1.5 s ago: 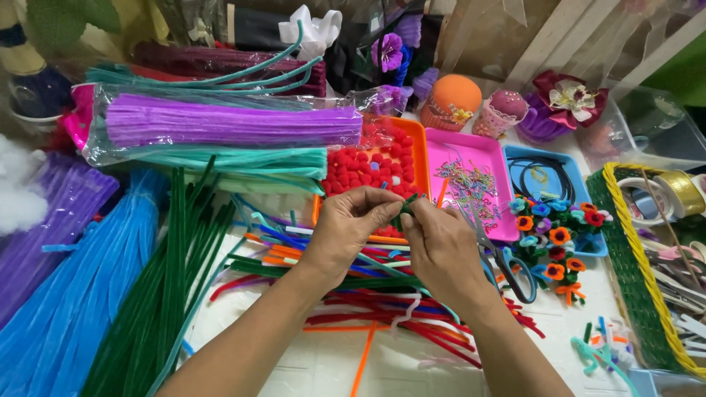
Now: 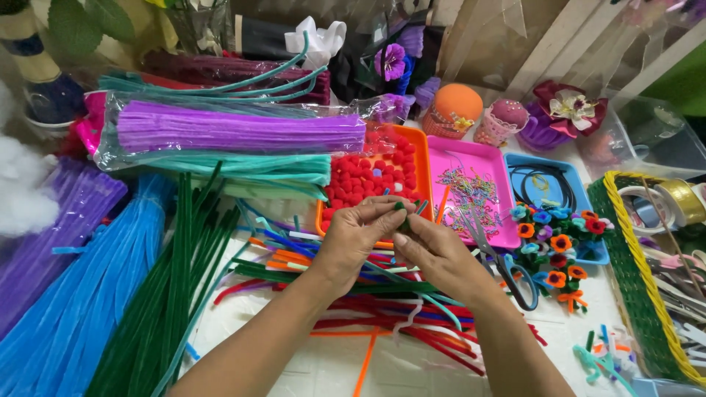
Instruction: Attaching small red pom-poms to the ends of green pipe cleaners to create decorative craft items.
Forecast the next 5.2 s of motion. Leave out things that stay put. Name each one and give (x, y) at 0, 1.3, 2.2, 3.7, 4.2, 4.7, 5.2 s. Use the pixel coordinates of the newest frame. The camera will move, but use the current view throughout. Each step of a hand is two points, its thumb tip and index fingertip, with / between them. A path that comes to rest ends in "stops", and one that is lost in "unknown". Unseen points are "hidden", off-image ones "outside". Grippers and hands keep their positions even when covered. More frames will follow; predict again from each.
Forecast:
small dark green pipe cleaner piece: (402, 217) (398, 226) (412, 238) (400, 259) (402, 261) (400, 264) (393, 268)
left hand: (403, 213)/(407, 203) (408, 248)/(413, 202) (411, 253)/(422, 216) (395, 269)/(400, 264) (402, 267)/(404, 262) (403, 278)/(401, 267) (407, 287)/(410, 279)
right hand: (394, 236)/(387, 242) (417, 237)/(400, 241) (424, 246)/(425, 252) (408, 255)/(406, 271) (405, 252)/(393, 262) (406, 264)/(405, 262) (399, 261)/(395, 277)

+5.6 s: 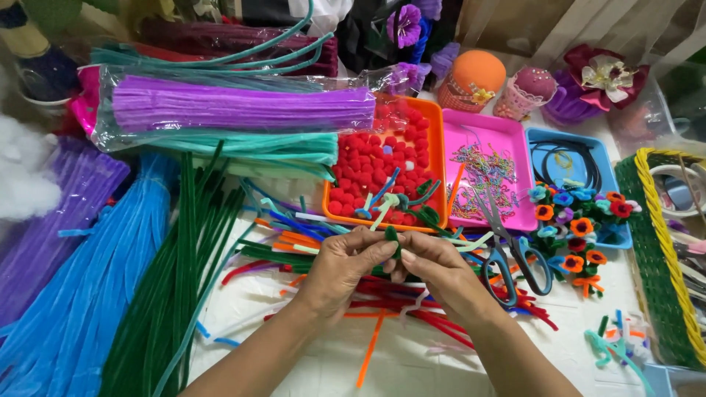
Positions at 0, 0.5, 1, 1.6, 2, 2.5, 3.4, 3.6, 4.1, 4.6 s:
small dark green pipe cleaner piece: (393, 241) (389, 243) (366, 220) (366, 219) (365, 218) (359, 220) (387, 241) (390, 241) (373, 225) (371, 225)
left hand: (400, 246)/(401, 233) (408, 253)/(406, 239) (371, 225)/(371, 219) (372, 224)/(370, 221) (371, 222)/(367, 220) (365, 218)/(363, 219) (393, 245)/(394, 239) (394, 246)/(395, 243) (379, 230)/(380, 226) (375, 228)/(372, 224)
right hand: (402, 254)/(382, 256) (402, 255)/(394, 259) (403, 250)/(382, 232) (403, 262)/(381, 233) (401, 267)/(378, 234) (395, 256)/(386, 229) (398, 253)/(398, 257) (400, 257)/(404, 267) (407, 246)/(389, 241) (407, 256)/(381, 241)

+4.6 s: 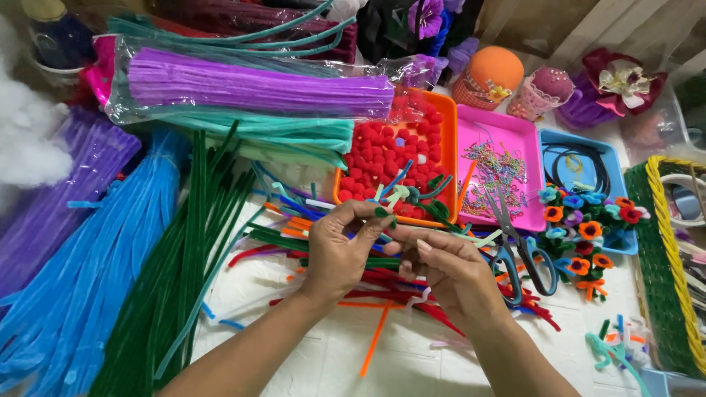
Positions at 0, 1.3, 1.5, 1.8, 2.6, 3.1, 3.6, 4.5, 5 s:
small dark green pipe cleaner piece: (385, 216) (403, 236) (403, 235) (408, 240) (413, 246) (418, 239) (422, 237) (432, 277) (439, 287)
left hand: (389, 219)/(386, 215) (406, 244)/(408, 236) (406, 241)/(409, 243) (411, 247)/(413, 246) (413, 250)/(415, 243) (425, 245)/(422, 245) (430, 247)/(433, 236) (427, 286)/(424, 279) (439, 295)/(433, 291)
right hand: (420, 249)/(393, 233) (409, 257)/(396, 242) (407, 251)/(410, 256) (420, 248)/(419, 249) (424, 245)/(408, 256) (432, 238)/(428, 256) (432, 252)/(428, 258) (435, 281)/(440, 280) (443, 291)/(447, 299)

